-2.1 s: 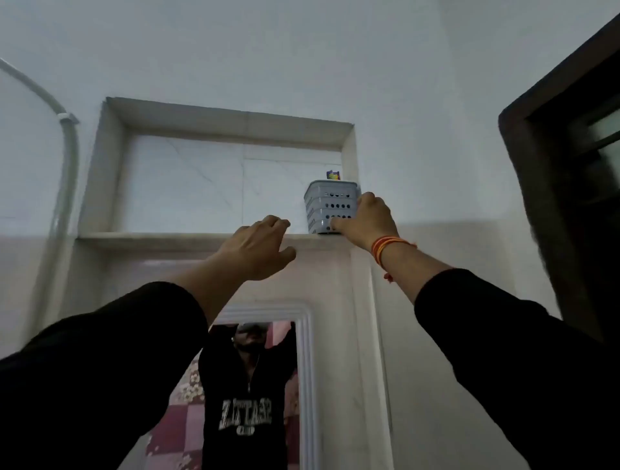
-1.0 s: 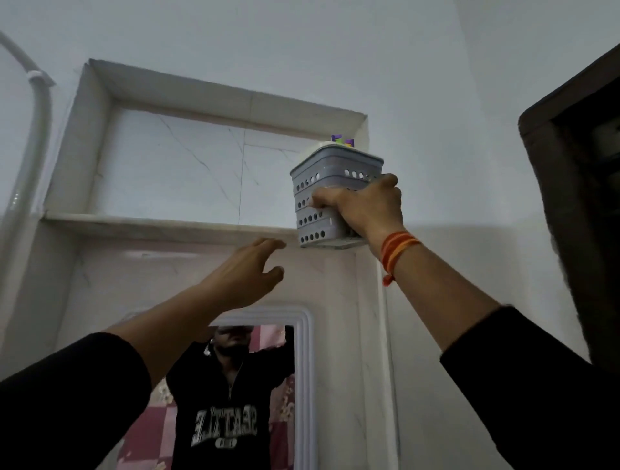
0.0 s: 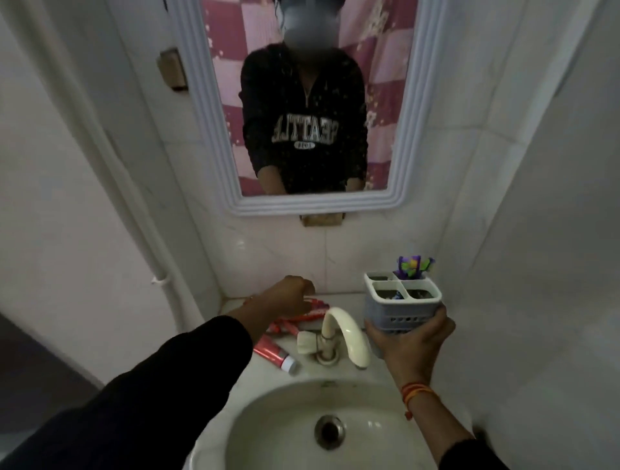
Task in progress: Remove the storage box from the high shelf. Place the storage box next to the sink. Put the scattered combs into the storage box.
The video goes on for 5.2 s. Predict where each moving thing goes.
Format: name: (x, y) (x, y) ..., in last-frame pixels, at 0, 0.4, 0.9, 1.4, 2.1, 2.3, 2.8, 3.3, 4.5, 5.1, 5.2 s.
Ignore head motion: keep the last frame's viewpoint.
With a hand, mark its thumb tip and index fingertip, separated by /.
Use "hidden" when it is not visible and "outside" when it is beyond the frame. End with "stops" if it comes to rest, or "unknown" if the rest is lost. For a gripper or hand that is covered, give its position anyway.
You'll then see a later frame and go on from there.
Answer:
gray perforated storage box: (401, 308) (382, 327) (381, 336) (380, 336) (383, 342) (381, 336) stops
red comb: (312, 305) (322, 308) (328, 300) (366, 279) (404, 344) stops
red comb: (306, 316) (306, 316) (306, 316) (306, 316) (306, 316) (306, 316) (310, 308) (374, 297) hidden hidden hidden
red comb: hidden hidden hidden (318, 296) (318, 296) (318, 296) (318, 296) (318, 296) (318, 296) (334, 287) (341, 291)
left hand: (315, 308)/(309, 298) (317, 315)/(315, 303) (337, 301)/(320, 294) (361, 266)/(368, 256) (392, 309)/(390, 307) (324, 303)/(328, 300) (312, 310)/(308, 306) (362, 298)/(369, 288) (316, 298)/(321, 291) (325, 298)/(329, 284) (340, 293)/(340, 283)
right hand: (364, 327)/(428, 301) (354, 355)/(404, 325) (359, 379)/(400, 336) (367, 374)/(391, 335) (402, 329)/(387, 328) (402, 329)/(380, 329) (397, 334)/(384, 333) (370, 372)/(390, 353) (384, 343)/(392, 332) (402, 338)/(390, 336) (396, 339)/(391, 334)

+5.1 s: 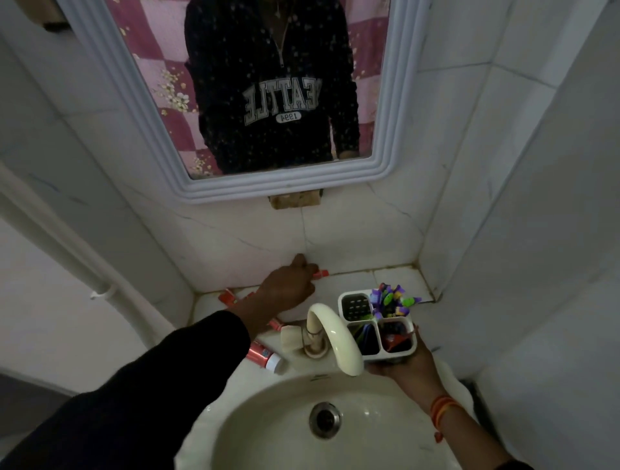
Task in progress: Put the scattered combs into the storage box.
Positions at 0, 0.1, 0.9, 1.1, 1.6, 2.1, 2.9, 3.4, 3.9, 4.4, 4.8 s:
red comb: (318, 274) (325, 280) (357, 335) (357, 335) (357, 335) hidden hidden hidden hidden hidden hidden
red comb: (274, 324) (274, 324) (274, 324) (274, 324) (295, 298) (353, 307) (366, 337) stops
red comb: (229, 298) (229, 298) (229, 298) (229, 298) (229, 298) (229, 298) (229, 298) (229, 298) (229, 298) (229, 298) (254, 315)
red toothpaste tube with white cap: (262, 356) (262, 356) (262, 356) (262, 356) (262, 356) (262, 356) (262, 356) (255, 341) (340, 281) (356, 308) (356, 308)
left hand: (309, 287)/(312, 270) (324, 283)/(324, 269) (310, 286)/(314, 280) (266, 322)/(277, 303) (287, 298)/(292, 285) (351, 298)/(354, 286) (252, 331)/(269, 323) (241, 352)/(251, 329) (333, 269)/(343, 250) (287, 290)/(295, 286) (256, 312)/(252, 303)
right hand: (397, 326)/(382, 324) (390, 328)/(383, 322) (372, 334)/(382, 317) (384, 327)/(383, 323) (369, 345)/(382, 325) (372, 347)/(383, 325) (368, 353)/(385, 320) (363, 360)/(384, 321) (375, 342)/(388, 327) (393, 323)/(382, 322) (370, 345)/(381, 329)

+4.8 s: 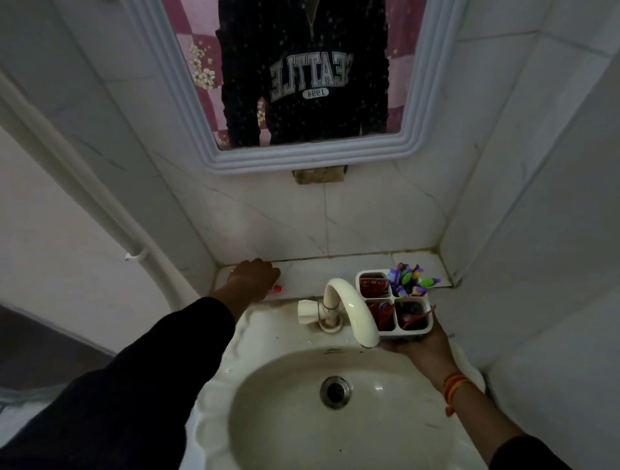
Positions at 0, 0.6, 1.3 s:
gray perforated storage box: (393, 303) (394, 304) (412, 279)
red comb: (272, 288) (382, 273) hidden
left hand: (275, 285)/(271, 277) (368, 266)/(377, 254) (394, 224)/(381, 247)
right hand: (385, 322)/(396, 309) (413, 297)/(395, 301) (403, 312)/(418, 279)

